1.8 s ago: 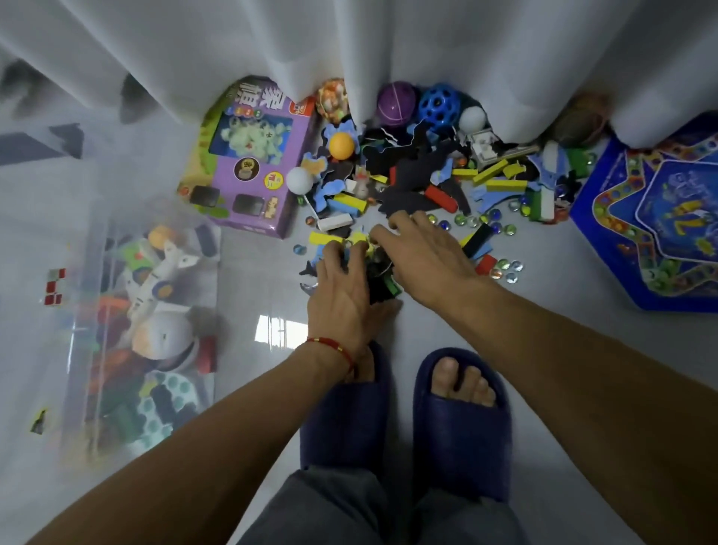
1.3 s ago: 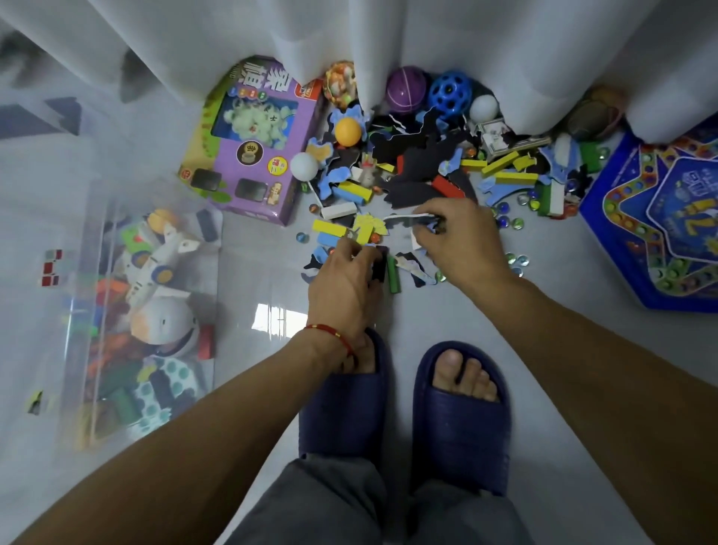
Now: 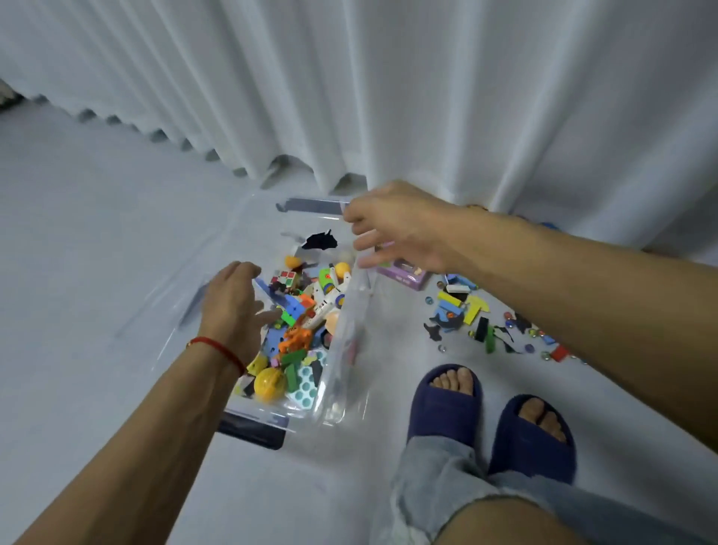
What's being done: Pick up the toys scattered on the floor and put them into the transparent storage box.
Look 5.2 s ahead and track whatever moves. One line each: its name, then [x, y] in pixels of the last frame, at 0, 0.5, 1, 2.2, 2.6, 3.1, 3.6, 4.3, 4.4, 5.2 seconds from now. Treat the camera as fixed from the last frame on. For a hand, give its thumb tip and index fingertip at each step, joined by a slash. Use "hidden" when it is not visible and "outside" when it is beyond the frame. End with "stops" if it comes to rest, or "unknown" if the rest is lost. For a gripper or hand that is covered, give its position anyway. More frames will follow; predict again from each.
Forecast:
green block: [490, 339] hidden hidden hidden hidden [478, 339] [362, 291] [307, 358] hidden hidden
light blue block: hidden hidden [447, 315] [447, 315] [447, 314] [461, 318] [320, 274] hidden hidden hidden
small dark and blue puzzle pieces: [433, 330] [433, 330] [435, 328] [436, 328] [437, 338] [439, 322] [253, 321] hidden hidden hidden
left hand: [259, 271]/[264, 269] [439, 340]/[433, 323] [444, 338]/[434, 318] [444, 325]/[430, 316] [449, 340]/[425, 325] [449, 329]/[425, 345] [260, 294]/[278, 306] [444, 319]/[456, 312] [482, 342]/[488, 333] [521, 359]/[520, 343]
right hand: [343, 220]/[347, 218] [481, 346]/[478, 329] [478, 341]/[472, 325] [478, 337]/[476, 339] [449, 314]/[456, 308] [460, 306]/[461, 322] [314, 274]/[315, 286] [588, 307]/[593, 318] [610, 349]/[614, 345] [571, 353]/[574, 344]

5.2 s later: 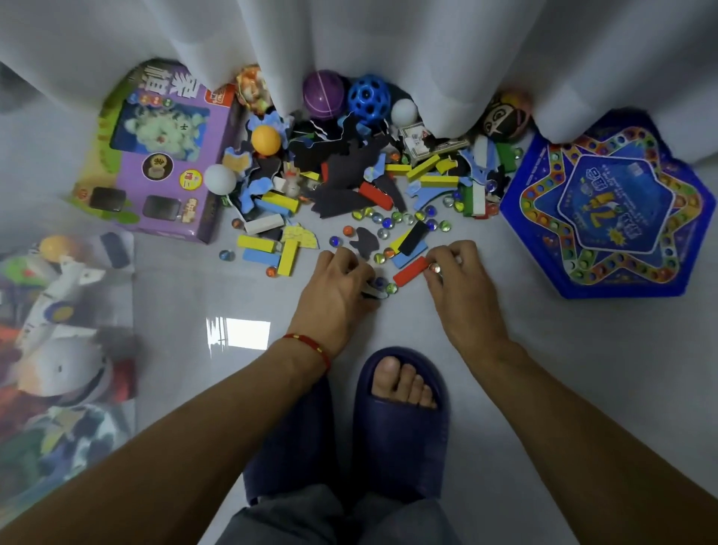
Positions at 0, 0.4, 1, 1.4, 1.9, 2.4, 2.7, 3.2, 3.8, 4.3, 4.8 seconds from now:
red block: [411, 271] [411, 271] [407, 272] [418, 279] [470, 291] outside outside outside outside hidden hidden
black and white puzzle pieces with marbles: [371, 290] [354, 297] [342, 315] [330, 330] [312, 356] outside hidden hidden hidden hidden hidden
handful of glass marbles: [439, 267] hidden hidden hidden [479, 359] hidden hidden hidden hidden hidden hidden
left hand: [372, 301]/[367, 279] [368, 298]/[342, 295] [409, 299]/[384, 269] [394, 286]/[391, 262] [334, 321]/[351, 318] outside outside outside [172, 366]/[178, 325] [240, 130]/[255, 91] [244, 94]/[259, 69]
right hand: [430, 272]/[432, 257] [449, 267]/[451, 261] [416, 276]/[419, 269] [411, 285]/[428, 267] [464, 293]/[453, 324] unknown

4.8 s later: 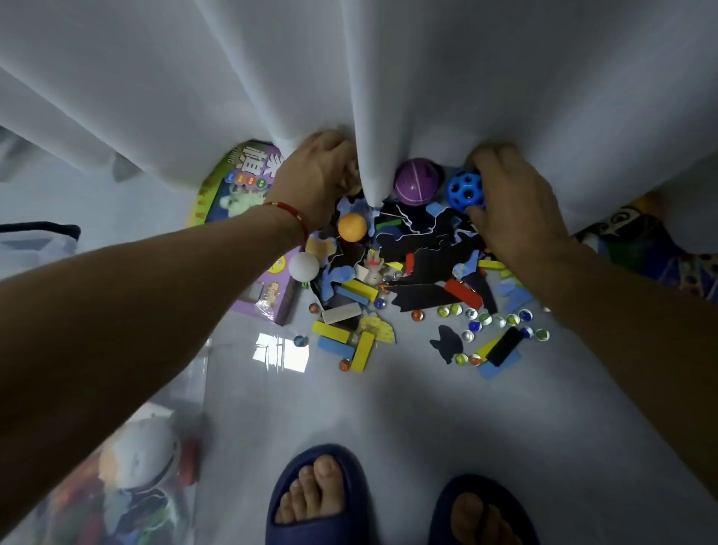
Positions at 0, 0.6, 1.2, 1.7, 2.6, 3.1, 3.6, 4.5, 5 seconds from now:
blue holey ball: [466, 190] [398, 273] [30, 491] stops
orange patterned ball: [349, 172] [155, 314] outside stops
purple ball: [416, 181] [416, 181] [416, 181] [416, 181] [421, 179] [363, 308] outside outside outside
peach cartoon-printed ball: [628, 222] [628, 222] [628, 222] [628, 222] [633, 212] [666, 324] [41, 442] [53, 518] [53, 518]
left hand: [334, 179]/[352, 155] outside/[75, 384] unknown
right hand: [476, 209]/[475, 166] [300, 393]/[332, 365] unknown

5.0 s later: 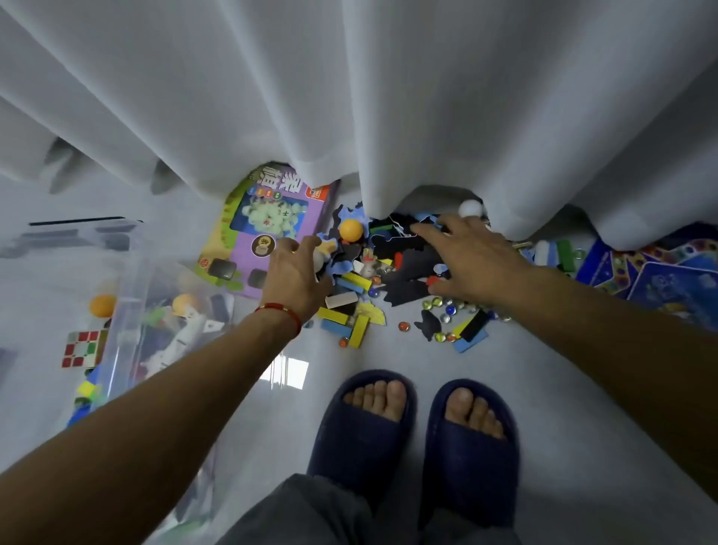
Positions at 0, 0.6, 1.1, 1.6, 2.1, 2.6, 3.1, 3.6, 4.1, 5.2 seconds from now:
white ping-pong ball: [281, 307] [281, 307] [281, 307] [281, 307] [281, 307] [281, 307] [281, 307] [289, 309] [219, 384] outside
stack of black puzzle pieces: [413, 254] [401, 250] [424, 232] [436, 271] outside outside hidden hidden hidden hidden
blue puzzle pieces: [324, 252] [347, 259] [337, 250] [297, 244] [13, 403] [58, 476] stops
left hand: [327, 277]/[316, 245] [356, 266]/[339, 229] [323, 253]/[330, 235] [278, 267]/[273, 243] outside outside [246, 445]/[236, 405] [263, 369]/[275, 358] [237, 357]/[277, 350] [149, 325]/[166, 302]
right hand: [428, 288]/[414, 222] [414, 264]/[410, 233] [427, 241]/[434, 226] [437, 293]/[446, 263] outside [179, 381]/[181, 372] [292, 380]/[284, 365] [302, 309]/[311, 299] [228, 376]/[229, 363] [482, 339]/[466, 334]

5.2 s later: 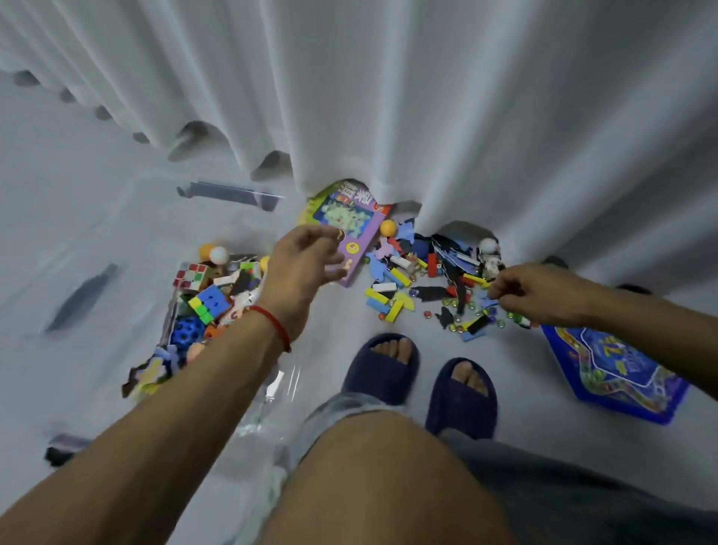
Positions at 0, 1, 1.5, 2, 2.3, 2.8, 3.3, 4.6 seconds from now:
playing card box: [491, 266] [491, 276] [472, 279] [424, 302] [415, 301] [421, 320] [421, 340] [247, 287]
orange and white ping-pong ball pair: hidden hidden [543, 254] [529, 267] [516, 269] [535, 335] hidden [265, 304]
yellow-green glass marble: hidden hidden [528, 290] [528, 290] [528, 290] [528, 290] [536, 368] hidden
left hand: [328, 246]/[339, 237] [427, 284]/[431, 266] [476, 267]/[471, 265] [444, 275]/[443, 272] [437, 269]/[438, 264] [450, 294]/[453, 290] [456, 317]/[460, 311] [95, 351]/[88, 319]
right hand: [501, 301]/[491, 301] [484, 290]/[492, 256] [471, 279]/[481, 249] [523, 268]/[527, 260] [514, 261]/[522, 270] [533, 307]/[533, 305] [514, 392]/[517, 385] [204, 290]/[239, 286]

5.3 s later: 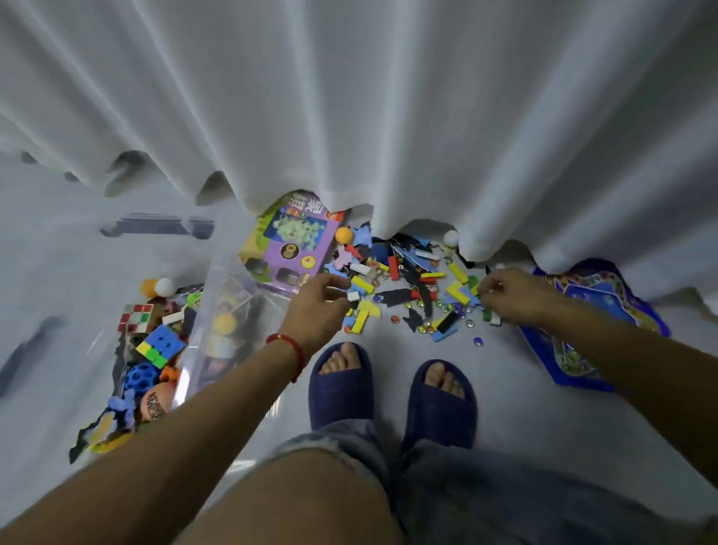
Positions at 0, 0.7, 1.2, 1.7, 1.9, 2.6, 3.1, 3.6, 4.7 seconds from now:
orange ping-pong ball: [343, 235] [366, 229] [383, 225] [368, 248] [373, 255] [406, 290] [121, 323] [70, 355] hidden
white ping-pong ball: [451, 238] [451, 238] hidden hidden hidden hidden [254, 221] [190, 324] [190, 324]
bunch of flat blue and black puzzle pieces: [413, 247] [413, 247] [408, 250] [408, 261] [412, 262] [428, 280] [150, 249] hidden hidden
left hand: [346, 298]/[349, 285] [350, 236]/[351, 232] [391, 226]/[384, 222] [377, 246]/[374, 235] [384, 251]/[379, 241] [418, 260]/[423, 267] [69, 270]/[123, 278] outside/[40, 308] [361, 286]/[349, 249]
right hand: [481, 299]/[479, 299] [440, 249]/[443, 226] [402, 255]/[409, 233] [411, 273]/[409, 249] [416, 273]/[415, 253] [422, 296]/[413, 271] [173, 270]/[147, 250] [134, 245]/[164, 244] [467, 314]/[478, 270]

